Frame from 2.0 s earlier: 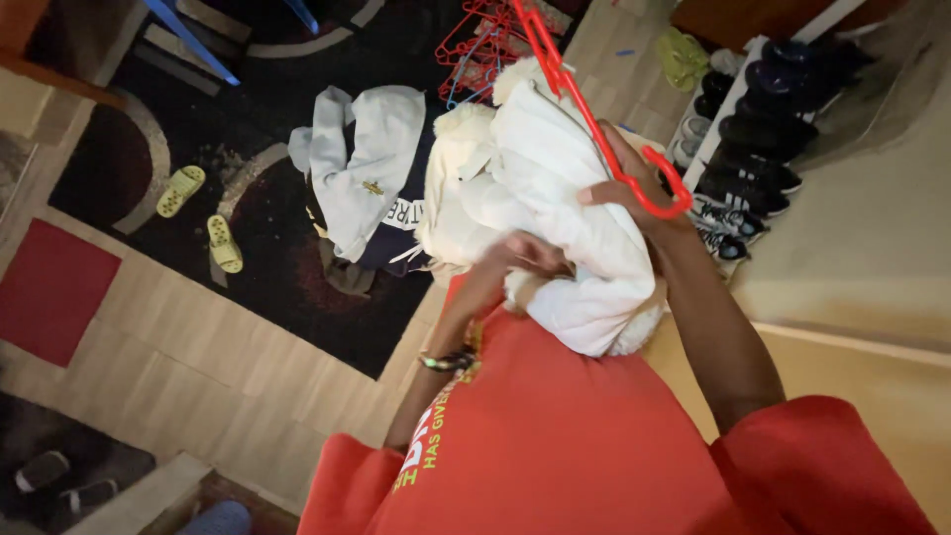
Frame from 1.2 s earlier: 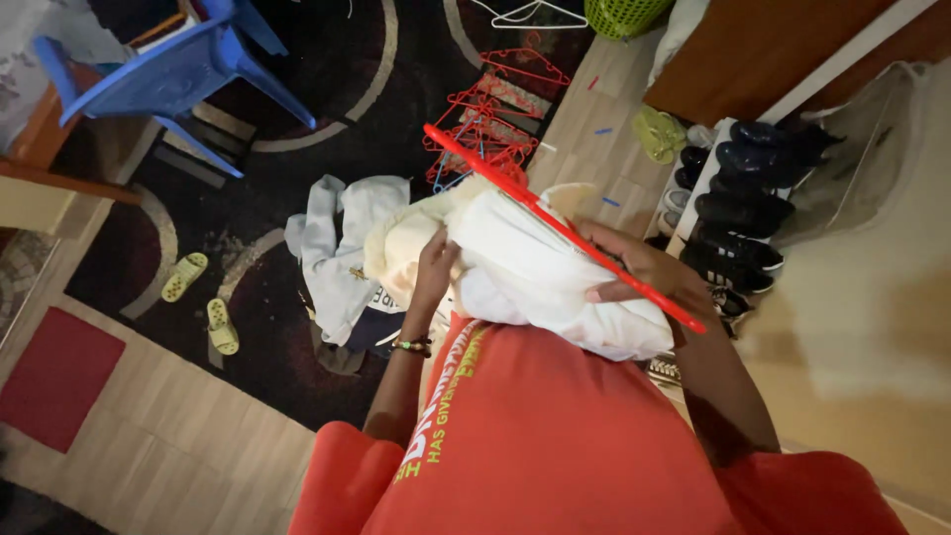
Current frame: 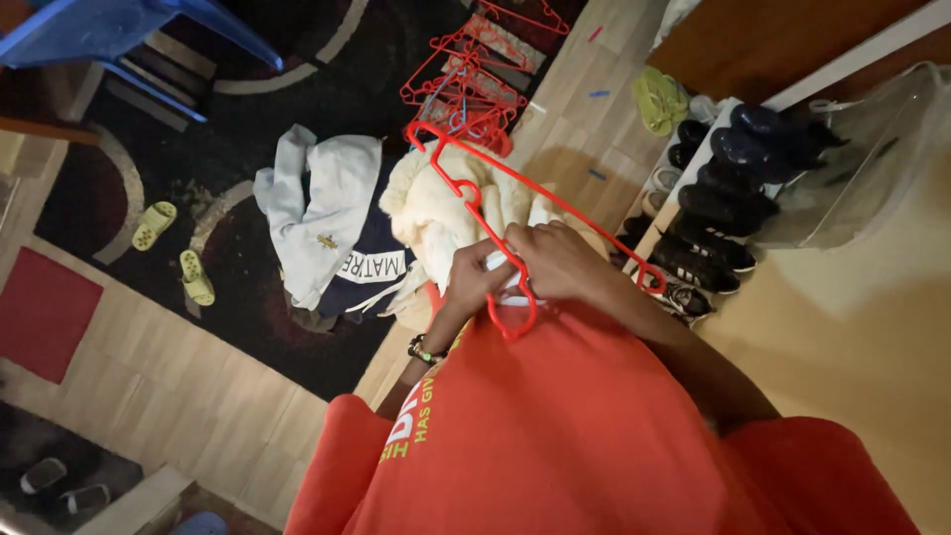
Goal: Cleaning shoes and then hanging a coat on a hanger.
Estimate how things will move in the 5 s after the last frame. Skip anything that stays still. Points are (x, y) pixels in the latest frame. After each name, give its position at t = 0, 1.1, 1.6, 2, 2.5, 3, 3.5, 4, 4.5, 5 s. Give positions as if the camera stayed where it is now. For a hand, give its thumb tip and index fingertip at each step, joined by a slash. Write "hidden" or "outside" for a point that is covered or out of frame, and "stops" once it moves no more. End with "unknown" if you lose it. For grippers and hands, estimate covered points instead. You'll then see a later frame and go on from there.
cream fur-trimmed hooded coat: (468, 223) (508, 197) (529, 211) (535, 230) (473, 202) (401, 165) (392, 160) (385, 147) (334, 163) (338, 191)
red plastic hanger: (520, 230) (541, 200) (571, 213) (626, 207) (668, 208) (642, 204) (612, 245) (562, 224) (589, 184) (589, 187)
left hand: (512, 264)/(515, 253) (450, 195)/(433, 197) (482, 213)/(495, 195) (458, 213)/(467, 198) (400, 207)/(402, 197) (334, 199)/(323, 176) (328, 229)/(304, 201) (362, 230)/(349, 212) (296, 232)/(285, 217) (304, 255)/(297, 244)
right hand: (508, 285)/(519, 246) (560, 286)/(548, 238) (580, 315)/(582, 267) (594, 313)/(627, 269) (624, 298)/(653, 261) (608, 292)/(632, 259) (584, 279)/(598, 273) (562, 242)/(565, 237) (645, 172)/(578, 186) (571, 201)/(574, 199)

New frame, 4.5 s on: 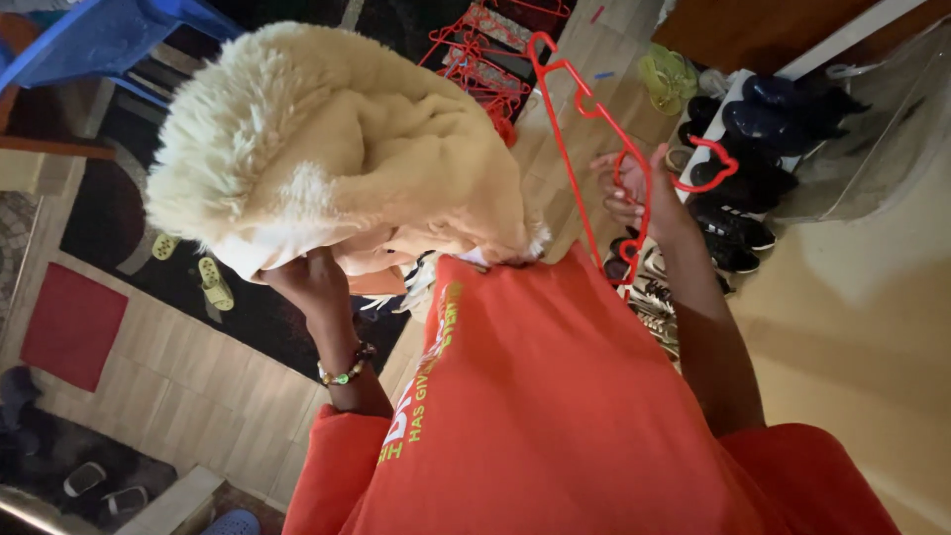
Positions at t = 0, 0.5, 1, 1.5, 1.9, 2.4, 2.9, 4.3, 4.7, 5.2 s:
cream fur-trimmed hooded coat: (349, 156) (355, 185) (331, 210) (457, 194) (491, 183) (518, 175) (426, 167) (562, 100) (609, 81) (664, 91)
red plastic hanger: (609, 163) (607, 167) (543, 183) (672, 93) (562, 160) (746, 109) (600, 201) (631, 180) (679, 149) (731, 178)
left hand: (316, 228)/(304, 214) (324, 250)/(318, 241) (293, 281)/(287, 268) (313, 301)/(320, 302) (530, 274)/(519, 228) (537, 250)/(533, 229) (445, 198)/(442, 188) (559, 224)/(537, 177) (464, 212)/(425, 194) (490, 155)/(489, 146)
right hand: (668, 146)/(597, 167) (588, 183)/(592, 181) (541, 220)/(539, 201) (612, 188)/(634, 133) (555, 241)/(572, 185) (675, 175)/(720, 143) (616, 252)/(608, 224) (639, 115)/(635, 90) (752, 71)/(733, 52) (858, 124)/(854, 107)

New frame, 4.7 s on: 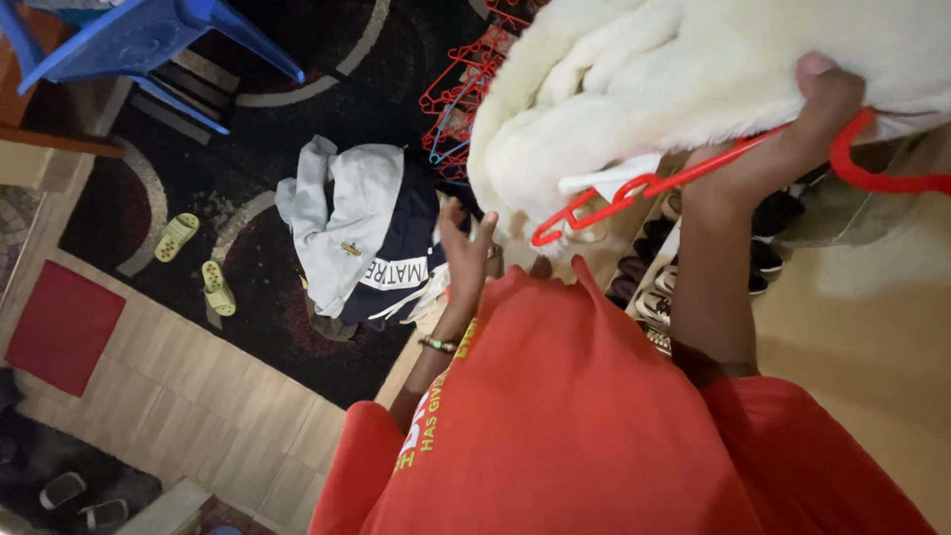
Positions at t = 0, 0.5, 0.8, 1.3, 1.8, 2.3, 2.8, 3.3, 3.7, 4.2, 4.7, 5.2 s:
cream fur-trimmed hooded coat: (669, 89) (716, 102) (713, 100) (670, 132) (653, 114) (632, 110) (576, 144) (542, 154) (562, 162) (562, 167) (545, 190) (534, 205)
red plastic hanger: (736, 156) (786, 185) (809, 190) (863, 231) (817, 188) (766, 142) (666, 194) (592, 211) (569, 212) (585, 219) (570, 245) (565, 256)
left hand: (499, 216)/(460, 197) (528, 162)/(525, 153) (562, 124)/(559, 93) (778, 212)/(783, 146) (744, 217)/(759, 133) (587, 237)/(582, 181) (527, 224)/(508, 176) (485, 230)/(461, 182) (423, 220)/(388, 198) (507, 232)/(489, 172) (546, 261)/(523, 233) (535, 275)/(537, 244)
right hand: (816, 82)/(796, 64) (921, 134)/(913, 119) (929, 175)/(923, 153) (828, 196)/(820, 169) (756, 157)/(735, 125) (705, 149)/(666, 118) (656, 196)/(634, 224) (596, 216)/(587, 218) (552, 221)/(543, 216) (554, 225)/(546, 217) (535, 258)/(553, 253) (538, 271)/(527, 264)

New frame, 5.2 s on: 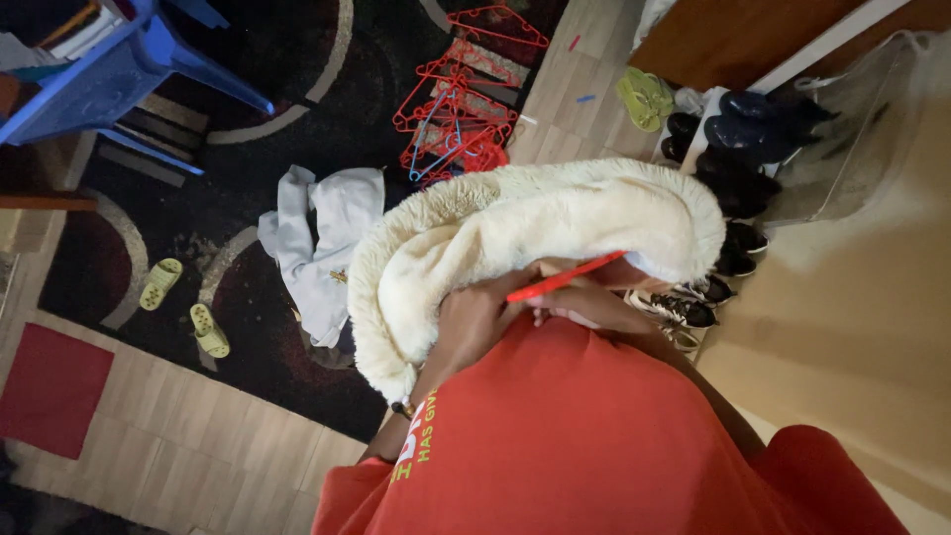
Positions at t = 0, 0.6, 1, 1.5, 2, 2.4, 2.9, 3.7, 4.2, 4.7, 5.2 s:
cream fur-trimmed hooded coat: (520, 230) (485, 228) (466, 220) (471, 219) (488, 192) (511, 167) (578, 191) (606, 218) (634, 203) (684, 205) (665, 196)
red plastic hanger: (557, 278) (525, 262) (502, 257) (471, 298) (458, 271) (471, 230) (530, 244) (587, 233) (609, 214) (637, 214) (642, 217)
left hand: (530, 302)/(528, 269) (497, 285)/(488, 281) (481, 290)/(471, 284) (496, 273)/(495, 284) (502, 243)/(492, 262) (525, 213)/(516, 219) (577, 249)/(570, 243) (594, 237)/(587, 212) (507, 195)/(479, 172) (590, 212)/(570, 167) (546, 122)/(546, 81)
right hand: (532, 295)/(520, 287) (636, 208)/(677, 176) (586, 199)/(596, 164) (558, 235)/(560, 196) (593, 247)/(602, 191) (559, 214)/(587, 173) (586, 257)/(595, 221) (623, 255)/(634, 242) (657, 233)/(667, 214) (694, 245)/(712, 220) (689, 245)/(711, 227)

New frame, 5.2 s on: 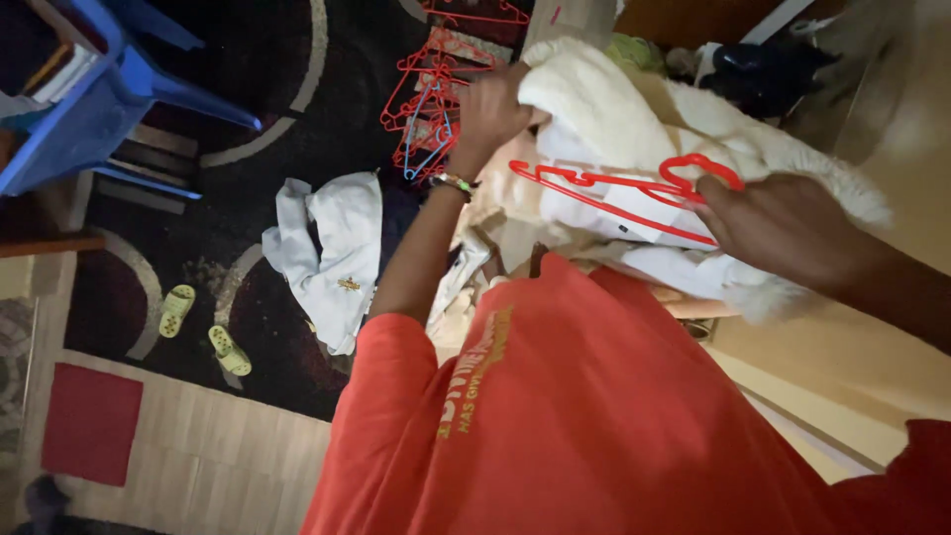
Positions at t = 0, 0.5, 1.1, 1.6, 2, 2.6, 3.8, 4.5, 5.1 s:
cream fur-trimmed hooded coat: (669, 171) (623, 156) (617, 144) (625, 114) (618, 127) (589, 175) (506, 188) (515, 179) (529, 181)
red plastic hanger: (646, 196) (638, 143) (615, 160) (686, 121) (668, 163) (626, 242) (532, 224) (515, 228) (528, 261)
left hand: (538, 108)/(533, 66) (553, 80)/(548, 37) (588, 100)/(574, 34) (560, 145)/(537, 85) (531, 238)/(498, 189) (616, 281)/(650, 219) (562, 231)/(549, 216) (549, 216)/(536, 220) (552, 244)/(535, 221)
right hand: (698, 220)/(719, 198) (672, 150)/(694, 144) (630, 173)/(650, 162) (695, 131)/(710, 131) (678, 173)/(701, 163) (644, 224)/(652, 229) (617, 175)/(649, 111) (630, 212)/(647, 147) (547, 283)/(544, 241)

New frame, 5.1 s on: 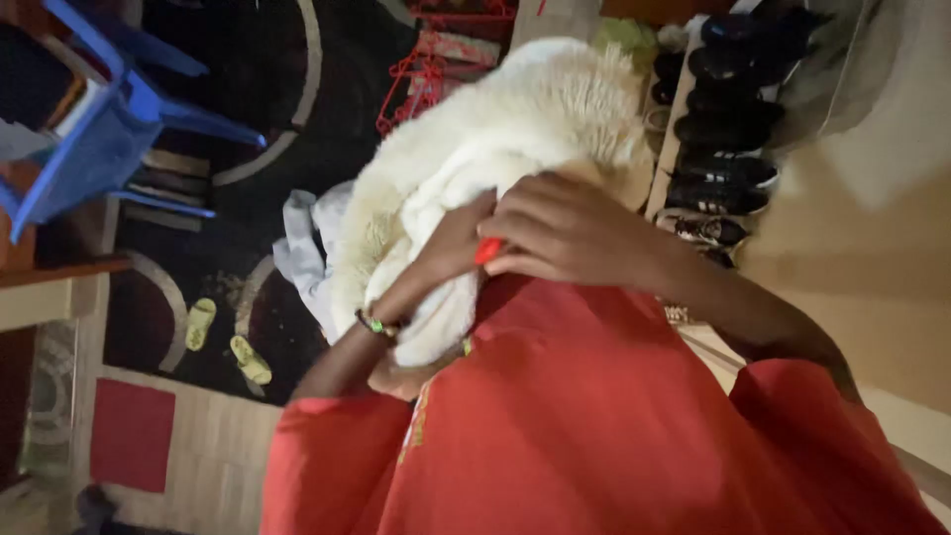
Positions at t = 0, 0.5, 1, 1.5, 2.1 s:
cream fur-trimmed hooded coat: (483, 171) (485, 183) (532, 164) (543, 162) (590, 123)
red plastic hanger: (489, 250) (492, 236) (529, 212) (557, 207) (629, 147)
left hand: (516, 232)/(502, 211) (501, 250)/(486, 208) (457, 225)/(455, 177) (536, 211)/(531, 200) (589, 148)/(582, 142)
right hand: (500, 269)/(491, 227) (502, 247)/(496, 229) (561, 216)/(560, 202) (549, 219)/(555, 205) (782, 140)/(860, 89)

